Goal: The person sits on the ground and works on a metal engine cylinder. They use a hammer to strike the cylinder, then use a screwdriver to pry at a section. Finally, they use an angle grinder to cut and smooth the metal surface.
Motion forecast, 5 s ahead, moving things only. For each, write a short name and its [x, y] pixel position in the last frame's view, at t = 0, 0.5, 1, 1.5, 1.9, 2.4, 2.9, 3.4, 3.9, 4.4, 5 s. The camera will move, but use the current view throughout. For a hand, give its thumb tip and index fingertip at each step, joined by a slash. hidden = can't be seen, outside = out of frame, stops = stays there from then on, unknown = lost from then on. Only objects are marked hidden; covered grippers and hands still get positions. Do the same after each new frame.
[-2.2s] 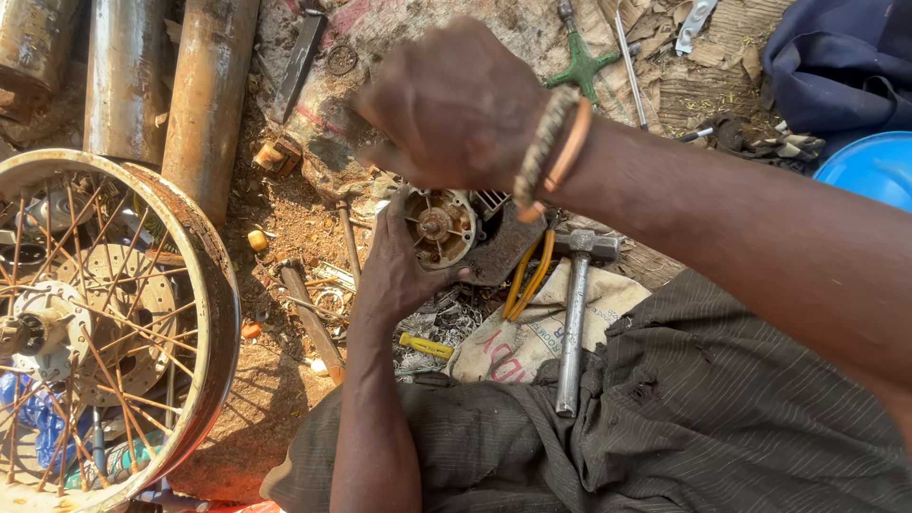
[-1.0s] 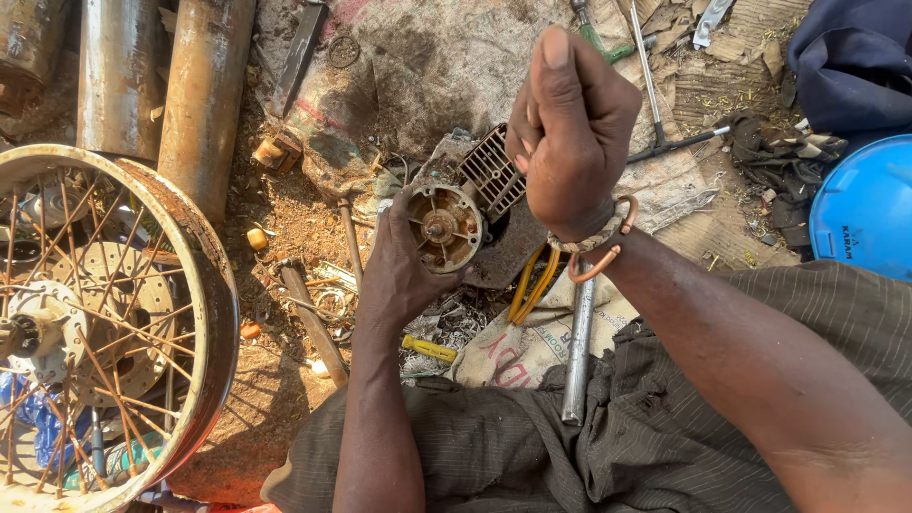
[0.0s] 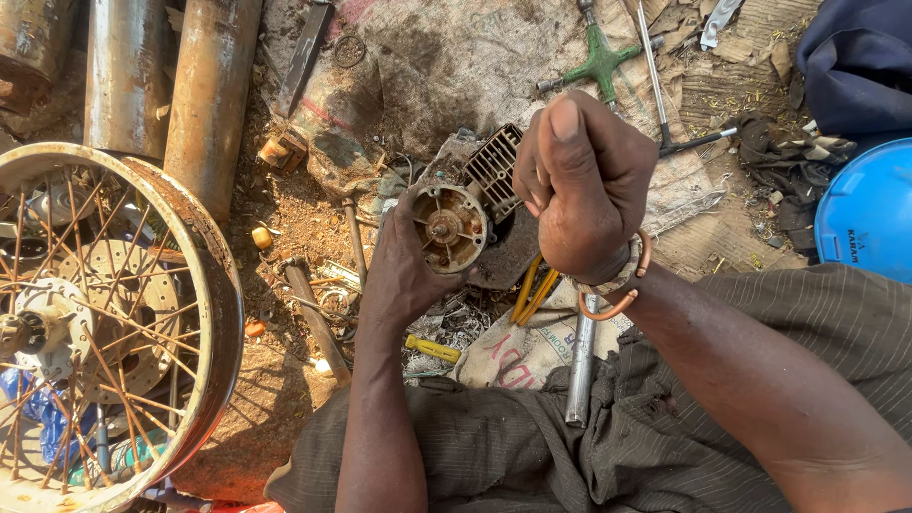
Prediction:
finned engine cylinder: [497, 170] [495, 168] [496, 169] [499, 170] [494, 171] [506, 172] [508, 160] [495, 135] [463, 123] [490, 127] [492, 131]
round metal crankcase: [447, 228] [447, 228] [447, 228] [447, 229] [447, 228] [448, 227] [453, 214] [461, 198] [432, 193] [463, 190] [466, 194]
steel hammer: [584, 331] [584, 331] [584, 331] [584, 331] [584, 331] [584, 331] [584, 331] [577, 341] [600, 311] [519, 441] [450, 402]
left hand: [478, 281]/[415, 188] [477, 281]/[412, 188] [477, 278]/[414, 188] [477, 279]/[412, 187] [476, 280]/[415, 188] [479, 286]/[415, 187] [487, 263]/[417, 173] [477, 224]/[430, 187] [483, 230]/[374, 191] [490, 234]/[423, 188] [498, 239]/[427, 193]
right hand: [568, 120]/[547, 181] [580, 124]/[554, 184] [559, 116]/[543, 185] [569, 117]/[547, 182] [570, 116]/[548, 181] [565, 93]/[557, 154] [605, 180]/[646, 169] [572, 315]/[596, 258] [592, 240]/[591, 249] [618, 268]/[686, 190] [585, 252]/[599, 215]

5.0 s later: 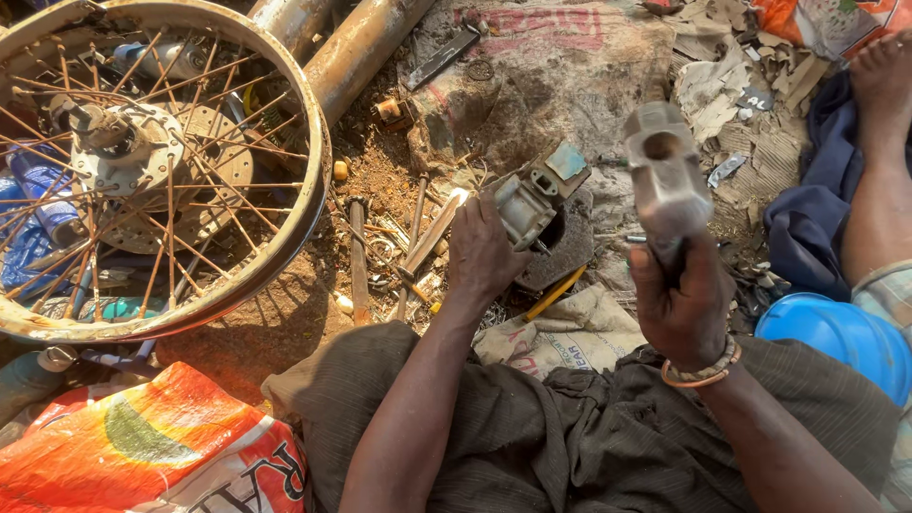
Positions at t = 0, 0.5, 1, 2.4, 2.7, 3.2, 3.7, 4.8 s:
finned engine cylinder: [559, 172] [567, 166] hidden [571, 179] [570, 182] [543, 217] [542, 206] [540, 235]
round metal crankcase: [520, 211] [527, 215] [518, 218] [512, 231] [499, 228] [429, 206] [417, 158] [417, 158]
steel hammer: [670, 221] [625, 198] [576, 238] [569, 232] [555, 265] [614, 319] [602, 346] [598, 341]
left hand: [527, 258]/[487, 198] [544, 258]/[498, 194] [549, 262]/[506, 201] [535, 275]/[492, 197] [533, 274]/[487, 213] [435, 242]/[392, 196] [564, 237]/[527, 174] [534, 217]/[535, 216]
right hand: [642, 258]/[659, 235] [632, 231]/[649, 231] [604, 271]/[634, 266] [588, 248]/[615, 245] [584, 286]/[605, 276] [606, 313]/[610, 341] [555, 356]/[563, 362] [560, 352]/[567, 363]

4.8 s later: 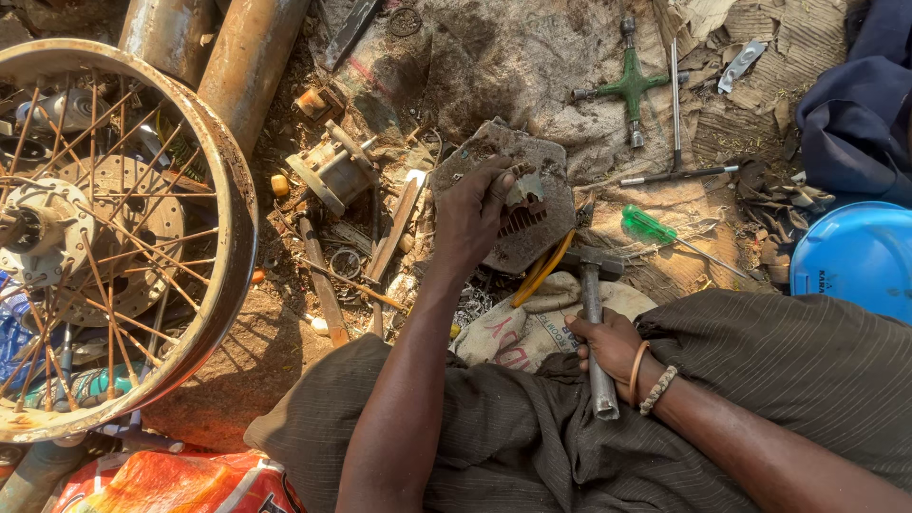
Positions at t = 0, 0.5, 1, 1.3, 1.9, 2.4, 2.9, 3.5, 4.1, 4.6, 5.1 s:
finned engine cylinder: [519, 201] [515, 201] [500, 199] [507, 197] [499, 194] [499, 196] [499, 196] [496, 188] stops
steel hammer: [594, 316] [589, 317] [587, 317] [585, 315] [562, 312] stops
yellow-handled screwdriver: [399, 306] [399, 306] [399, 306] [399, 306] [399, 306] [399, 306] [398, 317] [628, 267] [614, 262] [524, 242] [599, 283]
green-handled screwdriver: [673, 237] [673, 237] [673, 237] [673, 237] [694, 238] [712, 238] [665, 234] stops
left hand: [508, 183]/[511, 179] [512, 222]/[501, 202] [486, 230]/[471, 180] [524, 239]/[498, 160] [519, 240]/[466, 158] [265, 147]/[247, 139] [341, 163]/[327, 150] [516, 225]/[460, 155] [518, 223]/[465, 156] [518, 230]/[466, 160] [518, 233]/[474, 160]
right hand: [566, 319]/[578, 327] [559, 328]/[575, 321] [556, 329]/[573, 317] [555, 331]/[573, 317] [606, 245]/[621, 229] [608, 262]/[642, 258] [449, 317]/[449, 313] [638, 293]/[643, 270] [629, 296]/[639, 267] [531, 289]/[535, 274] [620, 323]/[624, 290]

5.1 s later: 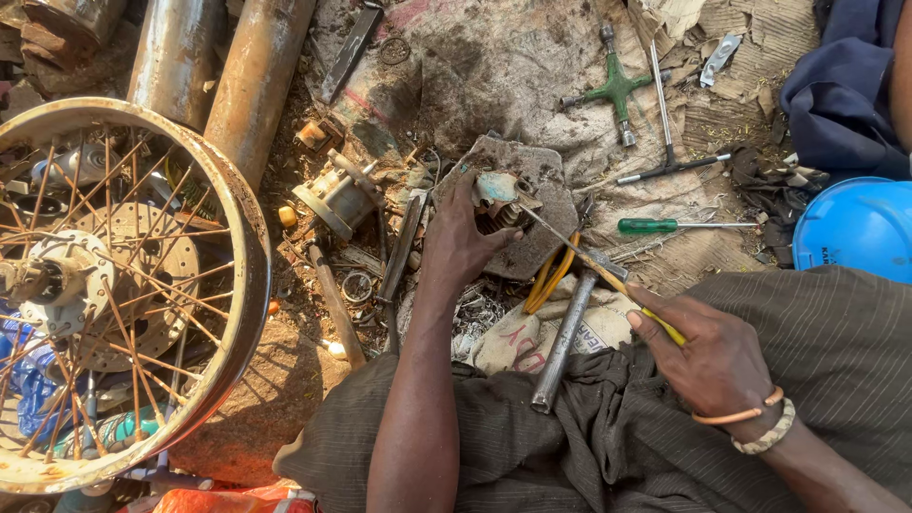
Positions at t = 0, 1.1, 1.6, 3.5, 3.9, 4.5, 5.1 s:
yellow-handled screwdriver: [610, 278] [563, 240] [581, 224] [583, 194] [621, 170] [682, 134] [653, 170]
orange and white sack: [228, 500] [228, 500] [228, 500] outside outside outside outside
left hand: [523, 240]/[472, 174] [525, 238]/[486, 205] [521, 221]/[476, 197] outside outside [459, 333]/[435, 277] [523, 229]/[473, 172]
right hand: [634, 318]/[634, 285] [589, 278]/[583, 242] [619, 251]/[609, 221] [639, 244]/[638, 228] unknown

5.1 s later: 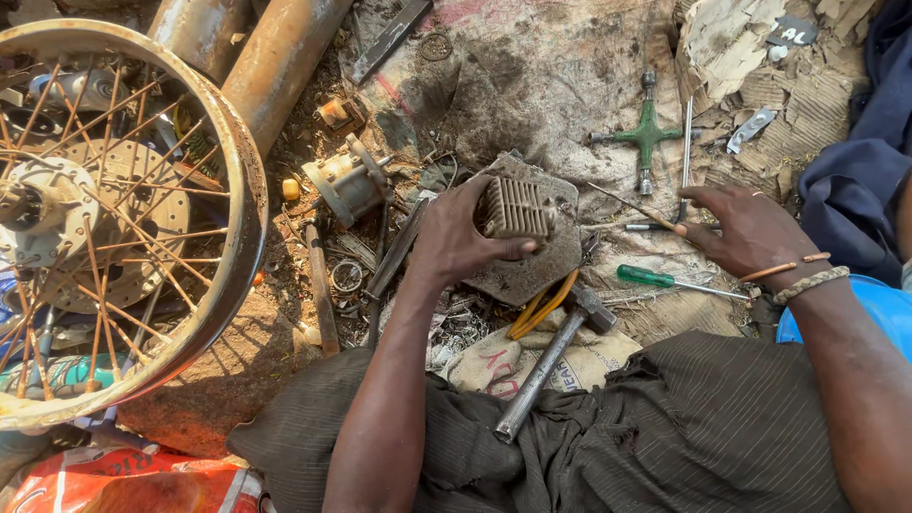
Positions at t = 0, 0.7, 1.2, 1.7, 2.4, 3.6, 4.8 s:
finned engine cylinder: [514, 208] [534, 236] [521, 238] [525, 228] [526, 218] [533, 212] [532, 212]
steel hammer: [556, 351] [556, 351] [556, 351] [553, 350] [606, 361] [772, 248] [766, 235]
yellow-handled screwdriver: [663, 222] [651, 229] [681, 254] stops
left hand: [524, 252]/[487, 184] [491, 198]/[518, 199] [516, 215]/[481, 211] [526, 275]/[522, 190] [538, 270]/[504, 192] [547, 259]/[503, 173] [545, 259]/[496, 175]
right hand: [682, 231]/[688, 192] [658, 254]/[661, 221] [626, 304]/[636, 289] [516, 372]/[578, 332] [589, 367]/[595, 347] [680, 282]/[715, 258] [640, 251]/[659, 268]

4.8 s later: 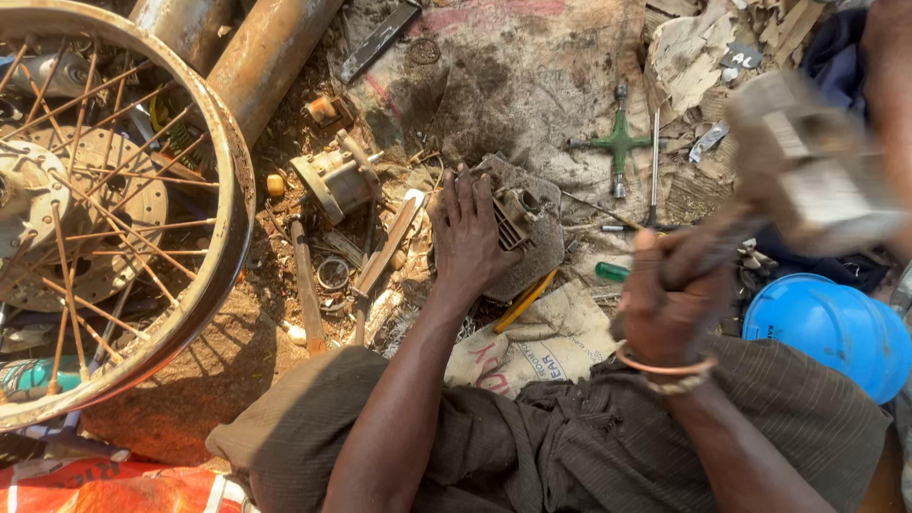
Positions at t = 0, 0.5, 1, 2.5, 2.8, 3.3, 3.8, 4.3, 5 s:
steel hammer: [741, 221] [638, 231] [651, 237] [612, 280] [610, 276] [601, 278] [679, 264] [650, 240] [615, 284]
left hand: [525, 260]/[478, 178] [520, 261]/[480, 181] [503, 269]/[491, 197] [504, 269]/[491, 199] [509, 250]/[508, 192] [510, 280]/[501, 201] [515, 268]/[501, 184] [524, 279]/[504, 185] [515, 265]/[508, 197]
right hand: [623, 244]/[641, 259] [579, 281]/[592, 286] [621, 277]/[620, 275] [596, 289]/[592, 310] [598, 281]/[590, 307] [590, 289]/[585, 318] [655, 301]/[636, 322] [644, 281]/[635, 311] [609, 293]/[598, 322]

